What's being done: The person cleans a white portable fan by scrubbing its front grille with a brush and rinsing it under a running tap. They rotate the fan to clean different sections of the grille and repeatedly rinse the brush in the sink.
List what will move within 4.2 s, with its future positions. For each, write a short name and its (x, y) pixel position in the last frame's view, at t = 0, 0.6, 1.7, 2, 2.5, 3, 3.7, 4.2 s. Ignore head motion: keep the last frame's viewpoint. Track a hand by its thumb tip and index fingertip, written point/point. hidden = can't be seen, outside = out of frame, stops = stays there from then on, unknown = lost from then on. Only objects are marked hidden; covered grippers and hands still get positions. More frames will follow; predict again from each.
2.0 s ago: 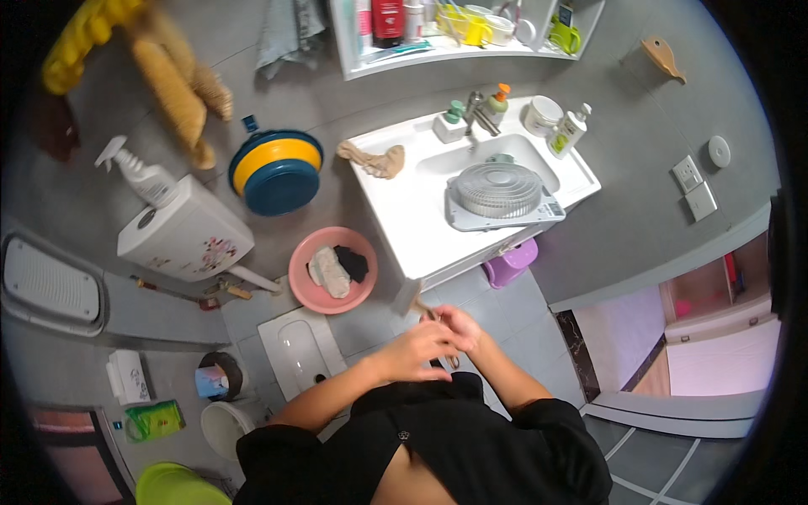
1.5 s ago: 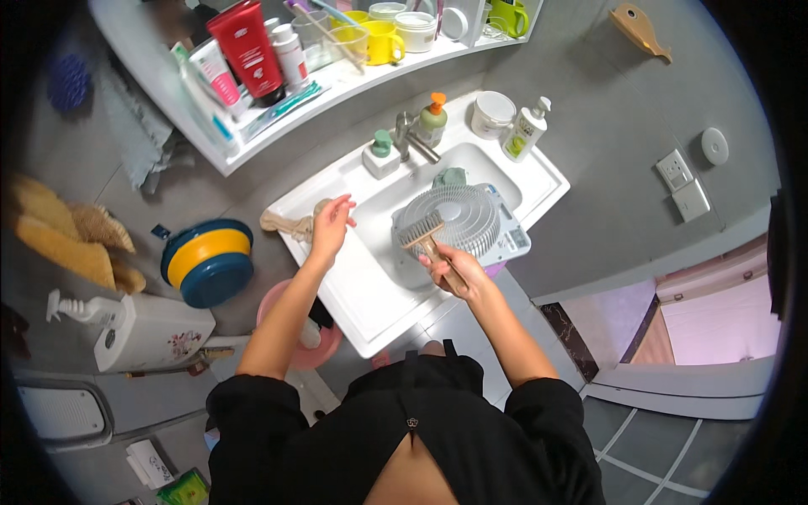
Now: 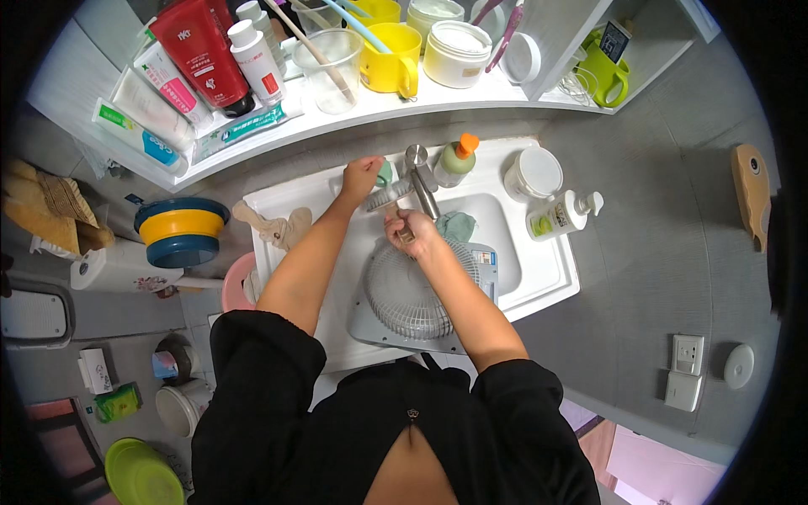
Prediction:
wooden-handled scrub brush: (399, 212) (461, 280) (425, 261) (407, 267) (407, 256) (402, 268) (426, 273) (450, 275)
left hand: (379, 160)/(380, 159) (355, 277)/(357, 283) (372, 320)/(379, 315) (354, 317)/(363, 317) (361, 316)/(368, 320) (367, 316)/(375, 324) stops
right hand: (398, 209)/(389, 214) (460, 263)/(451, 255) (410, 251)/(404, 239) (405, 272)/(396, 255) (407, 255)/(399, 244) (382, 264)/(370, 252) (399, 271)/(391, 253) (422, 270)/(415, 251)

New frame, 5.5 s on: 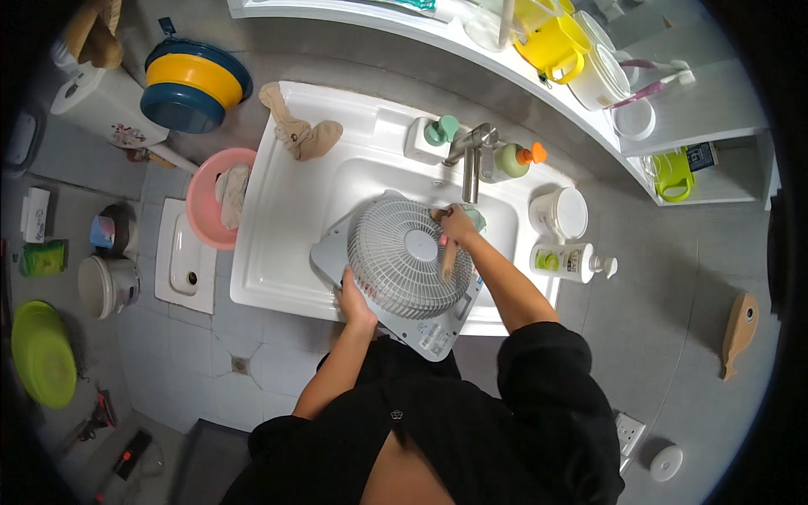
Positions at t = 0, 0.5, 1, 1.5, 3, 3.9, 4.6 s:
wooden-handled scrub brush: (449, 240) (435, 257) (391, 240) (383, 229) (463, 258) (486, 256) (474, 236)
left hand: (345, 266)/(356, 262) (353, 262)/(361, 261) (348, 264)/(361, 267) (349, 264)/(363, 269) (341, 262)/(355, 267) (341, 264)/(352, 268) (388, 250)/(396, 244)
right hand: (442, 219)/(449, 211) (409, 228)/(404, 223) (379, 234)/(374, 228) (370, 237)/(369, 219) (438, 268)/(420, 249) (459, 237)/(460, 228) (462, 245)/(465, 212)

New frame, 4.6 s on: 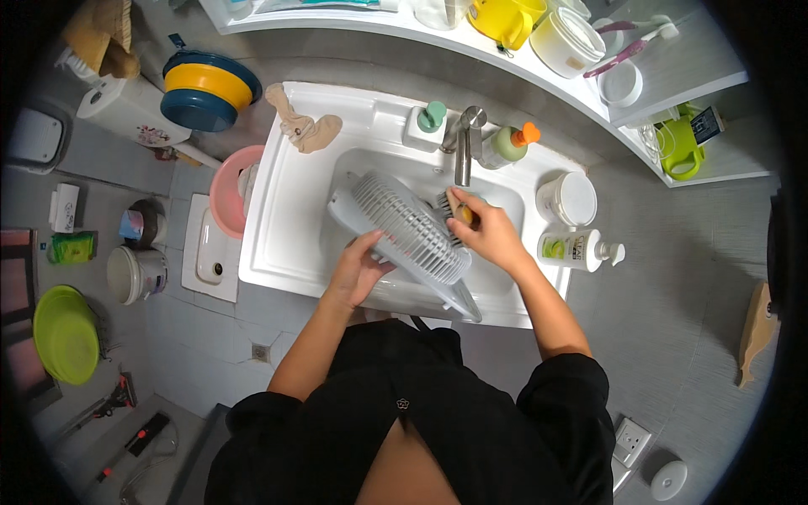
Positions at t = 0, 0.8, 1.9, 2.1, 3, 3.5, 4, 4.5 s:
grey-white plastic fan grille: (407, 235) (400, 228) (416, 218) (418, 218) (417, 230) (426, 231) (426, 229) (407, 225)
wooden-handled scrub brush: (465, 218) (487, 265) (490, 245) (494, 233) (426, 218) (428, 210) (438, 174) (423, 169)
left hand: (375, 230)/(387, 227) (448, 275)/(441, 257) (433, 235)/(437, 224) (434, 235)/(438, 225) (375, 190)/(398, 195) (389, 205)/(409, 208) (386, 206)/(407, 210) (386, 216)/(395, 207)
right hand: (451, 227)/(456, 195) (471, 274)/(477, 233) (455, 236)/(447, 212) (457, 230)/(448, 206) (412, 223)/(404, 198) (418, 217)/(407, 199) (418, 178)/(412, 170) (417, 174)/(414, 155)

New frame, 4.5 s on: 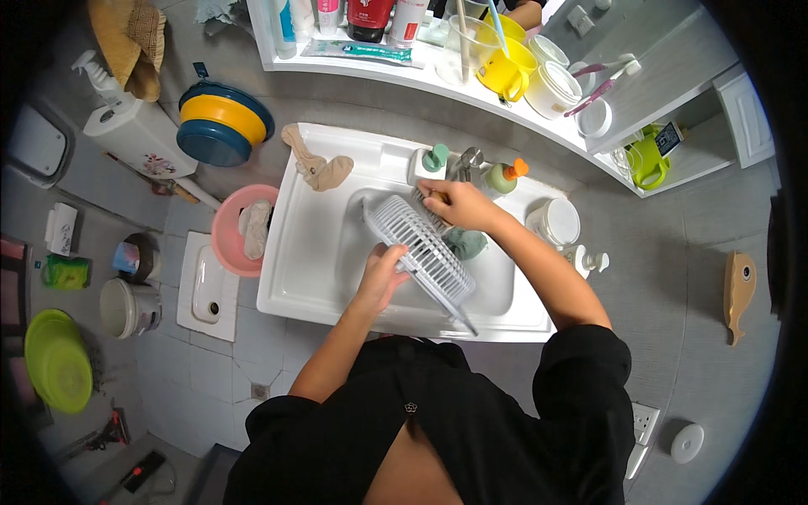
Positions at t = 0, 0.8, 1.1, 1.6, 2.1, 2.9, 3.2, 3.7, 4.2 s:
grey-white plastic fan grille: (423, 252) (438, 267) (441, 264) (450, 263) (451, 261) (440, 255) (438, 247) (428, 251) (443, 244)
wooden-handled scrub brush: (434, 203) (466, 249) (464, 250) (485, 236) (488, 224) (487, 235) (478, 241) (487, 274) (489, 237)
left hand: (405, 245)/(410, 238) (420, 240)/(442, 248) (435, 246)/(448, 242) (442, 246)/(455, 242) (450, 246)/(461, 243) (464, 273)/(468, 267) (467, 289)/(462, 276) (432, 260)/(441, 256) (444, 248)/(452, 249)
right hand: (431, 208)/(426, 192) (458, 260)/(448, 232) (460, 263)/(449, 237) (480, 246)/(472, 223) (483, 233)/(475, 214) (477, 246)/(468, 227) (473, 249)/(460, 231) (459, 273)/(449, 250) (479, 240)/(478, 219)

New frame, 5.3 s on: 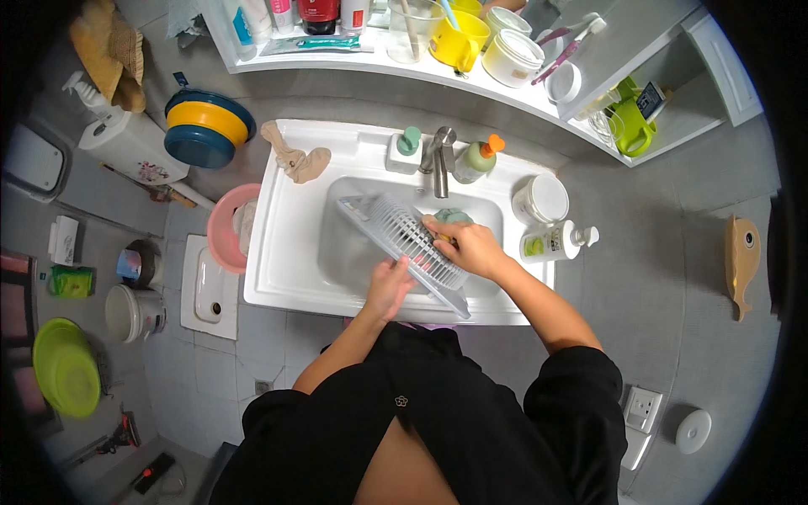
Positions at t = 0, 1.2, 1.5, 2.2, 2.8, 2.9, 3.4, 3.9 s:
wooden-handled scrub brush: (447, 237) (427, 223) (456, 246) (473, 242) (471, 249) (465, 236) (457, 240) (473, 239)
left hand: (402, 256)/(411, 251) (385, 217)/(382, 216) (384, 214)/(382, 215) (390, 218)/(387, 223) (398, 235)/(397, 236) (403, 238)/(402, 239) (400, 245)/(398, 243) (381, 244)/(387, 242)
right hand: (440, 245)/(429, 224) (423, 232)/(412, 212) (446, 255)/(439, 230) (458, 252)/(446, 229) (452, 254)/(439, 235) (447, 245)/(433, 227) (446, 246)/(434, 230) (457, 234)/(450, 208)

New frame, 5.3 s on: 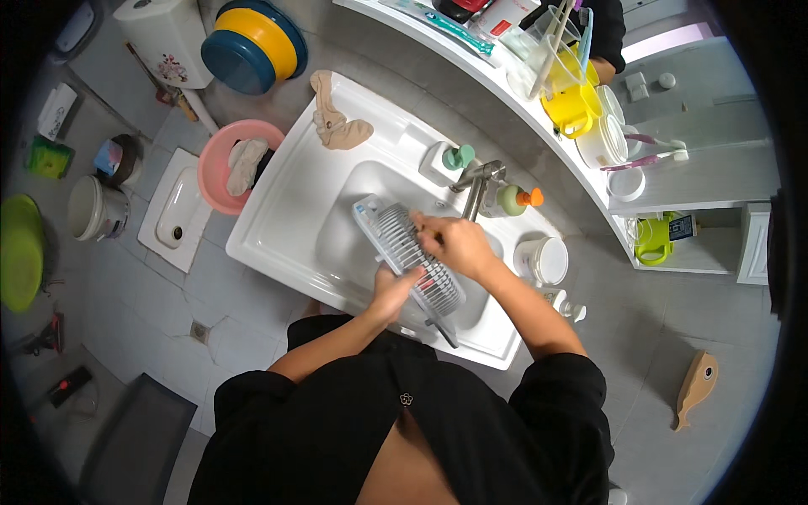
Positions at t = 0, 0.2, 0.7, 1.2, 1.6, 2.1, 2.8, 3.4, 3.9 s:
wooden-handled scrub brush: (433, 234) (437, 246) (429, 238) (442, 276) (454, 297) (461, 306) (455, 255) (454, 247) (455, 228)
left hand: (422, 265)/(420, 255) (432, 267)/(431, 257) (389, 225)/(406, 226) (416, 259)/(422, 242) (425, 268)/(418, 237) (431, 282)/(420, 246) (432, 266)/(422, 246) (433, 263)/(425, 245) (422, 270)/(409, 248)
right hand: (426, 239)/(418, 222) (430, 252)/(422, 229) (418, 245)/(410, 222) (432, 280)/(432, 254) (444, 303)/(447, 273) (447, 313)/(444, 283) (446, 262)/(444, 235) (448, 251)/(444, 227) (448, 231)/(446, 207)

